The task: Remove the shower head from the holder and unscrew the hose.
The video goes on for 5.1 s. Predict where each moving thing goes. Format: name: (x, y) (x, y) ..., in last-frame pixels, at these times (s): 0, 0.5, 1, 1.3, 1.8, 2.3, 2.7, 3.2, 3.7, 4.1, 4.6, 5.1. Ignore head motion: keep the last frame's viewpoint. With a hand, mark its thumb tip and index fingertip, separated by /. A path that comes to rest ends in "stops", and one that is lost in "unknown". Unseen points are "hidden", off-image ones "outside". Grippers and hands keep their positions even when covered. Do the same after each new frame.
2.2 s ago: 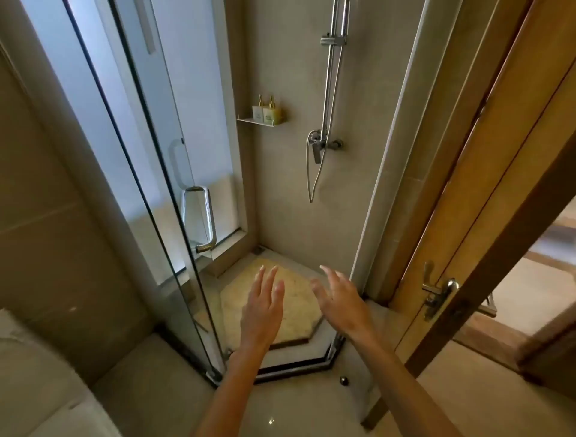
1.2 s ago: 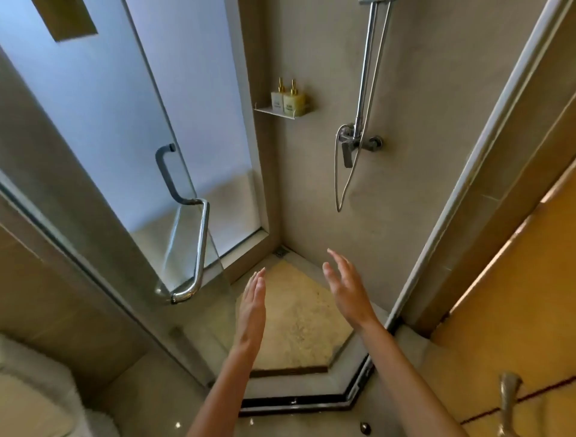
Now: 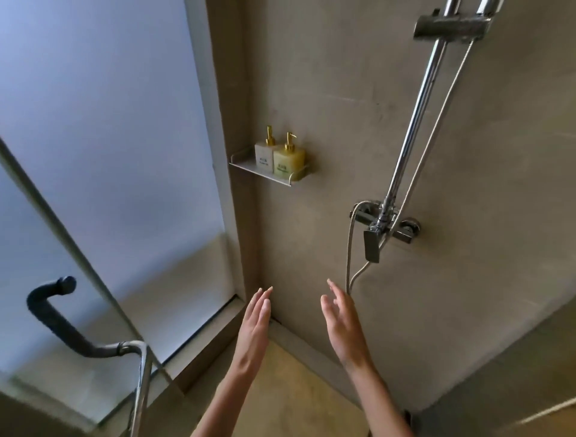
chrome handheld shower head: (489, 7) (489, 7) (489, 7) (489, 7) (489, 7) outside outside outside outside outside (481, 83) (432, 129)
flexible metal shower hose: (400, 212) (400, 212) (400, 212) (400, 212) (400, 212) (434, 188) (434, 187) (442, 180) (454, 193) (430, 226) (403, 250) (393, 269)
left hand: (267, 301)/(273, 286) (313, 233)/(317, 222) (368, 176)/(364, 166) (394, 136)/(389, 126) (443, 67)/(446, 83) (458, 75)/(473, 76) (462, 68)/(474, 75) (473, 50)/(487, 57) (479, 86)/(492, 95) (443, 148)/(451, 155) (423, 158)/(432, 168) (423, 171)/(424, 176)
right hand: (324, 296)/(327, 278) (360, 243)/(375, 228) (414, 193)/(432, 181) (428, 167)/(453, 153) (489, 28)/(517, 8) outside outside outside outside (491, 59)/(485, 60) (455, 118)/(449, 121) (424, 145)/(418, 157)

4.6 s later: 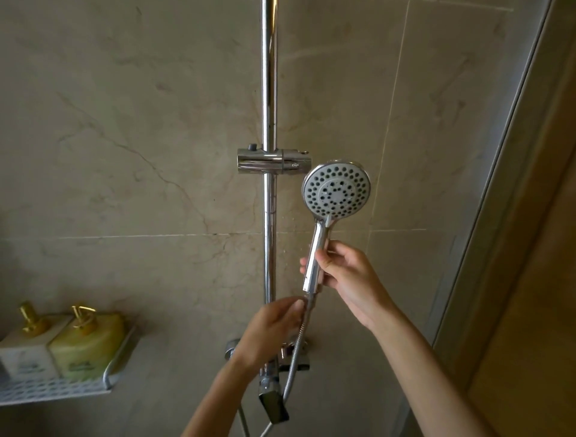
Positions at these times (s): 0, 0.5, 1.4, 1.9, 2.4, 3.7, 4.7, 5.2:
chrome handheld shower head: (328, 214) (298, 272) (286, 281) (287, 288) (289, 289) (278, 280) (273, 276) (277, 275)
flexible metal shower hose: (294, 365) (297, 400) outside outside outside outside outside outside
left hand: (304, 301)/(314, 305) (310, 316)/(315, 322) (295, 327)/(297, 324) (302, 330)/(292, 341) (303, 333)/(303, 337) (292, 322)/(293, 322) (290, 317)/(290, 316) (297, 312)/(294, 315)
right hand: (318, 251)/(312, 253) (301, 290)/(300, 305) (294, 366)/(282, 369) (284, 372)/(289, 373) (289, 383)/(296, 380) (287, 368)/(289, 367) (296, 348)/(277, 355) (288, 351)/(295, 355)

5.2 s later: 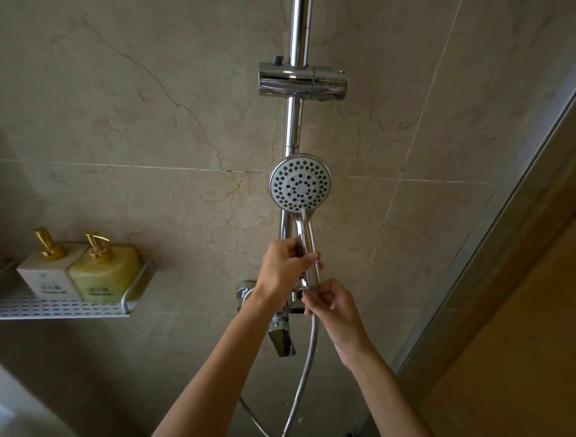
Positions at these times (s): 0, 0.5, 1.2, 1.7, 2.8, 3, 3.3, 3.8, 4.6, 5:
chrome handheld shower head: (301, 210) (309, 210) (310, 211) (307, 210) (304, 217) (301, 212) (295, 216) (290, 228) (291, 230) (294, 225)
flexible metal shower hose: (296, 401) (304, 415) (310, 409) (320, 404) (305, 416) (312, 421) (322, 427) (322, 424) (324, 414) (322, 400)
left hand: (314, 256)/(310, 260) (321, 257)/(320, 259) (326, 255)/(329, 257) (326, 252)/(326, 255) (322, 262)/(322, 266) (319, 256)/(314, 265) (316, 260)/(311, 267) (308, 270)/(310, 270) (307, 272)/(304, 277) (308, 269)/(309, 269)
right hand: (301, 294)/(308, 297) (324, 291)/(304, 294) (323, 293)/(317, 299) (322, 290)/(325, 293) (323, 297)/(312, 303) (319, 306)/(324, 304) (324, 309)/(326, 302) (335, 311)/(325, 299) (347, 295)/(332, 277) (360, 253)/(360, 238)

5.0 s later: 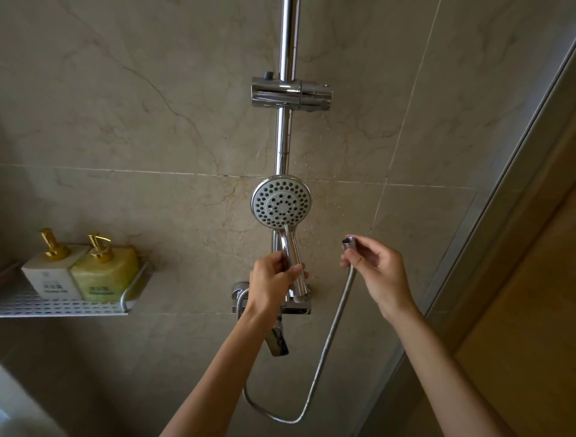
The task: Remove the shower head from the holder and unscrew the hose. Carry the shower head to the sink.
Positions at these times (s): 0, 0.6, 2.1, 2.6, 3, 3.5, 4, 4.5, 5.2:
chrome handheld shower head: (285, 226) (282, 225) (274, 223) (278, 224) (284, 225) (295, 225) (306, 221) (329, 228) (452, 279)
flexible metal shower hose: (311, 392) (329, 304) (303, 237) (304, 257) stops
left hand: (298, 267)/(299, 267) (294, 267)/(297, 266) (289, 263)/(289, 264) (291, 264)/(291, 267) (297, 266)/(285, 277) (298, 267)/(298, 274) (306, 269)/(298, 279) (318, 284)/(311, 293) (436, 338)/(437, 340)
right hand: (346, 252)/(347, 238) (362, 149)/(364, 134) (323, 85)/(315, 82) (336, 136)/(336, 131) (309, 238)/(310, 222) (286, 251)/(284, 245) (293, 243)/(290, 234) (317, 250)/(315, 239) (434, 301)/(435, 281)

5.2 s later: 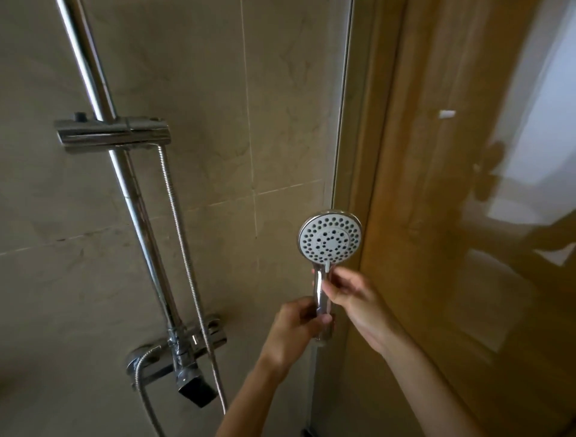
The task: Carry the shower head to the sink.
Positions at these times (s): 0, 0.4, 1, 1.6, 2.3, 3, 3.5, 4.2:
chrome handheld shower head: (325, 261) (400, 300) (531, 407) outside hidden hidden hidden outside
left hand: (329, 315)/(330, 316) (399, 357)/(401, 346) outside outside outside unknown
right hand: (319, 285)/(314, 267) (398, 321)/(391, 311) (498, 423)/outside outside outside unknown

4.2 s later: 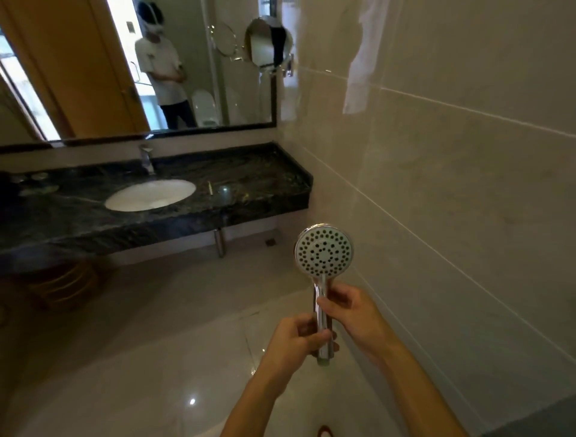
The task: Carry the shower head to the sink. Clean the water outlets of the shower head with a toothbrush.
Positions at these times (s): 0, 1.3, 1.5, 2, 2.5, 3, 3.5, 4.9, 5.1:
chrome handheld shower head: (322, 275) (178, 155) (163, 149) (146, 141) (140, 142) (134, 152) (144, 170) (159, 177) (155, 178)
white toothbrush: (211, 187) (211, 187) (211, 187) (211, 187) (211, 187) (211, 187) (211, 187) (182, 170) (164, 167)
left hand: (327, 336)/(332, 332) (189, 181)/(191, 181) (177, 170)/(178, 174) (158, 161)/(159, 160) (150, 155)/(152, 156) (140, 165)/(142, 164) (148, 179)/(150, 179) (160, 185)/(162, 186) (157, 185)/(159, 187)
right hand: (319, 301)/(312, 291) (179, 164)/(174, 163) (165, 158)/(160, 157) (147, 147)/(143, 146) (141, 146)/(138, 145) (134, 155)/(132, 155) (150, 170)/(153, 171) (181, 172)/(183, 172) (166, 165)/(166, 168)

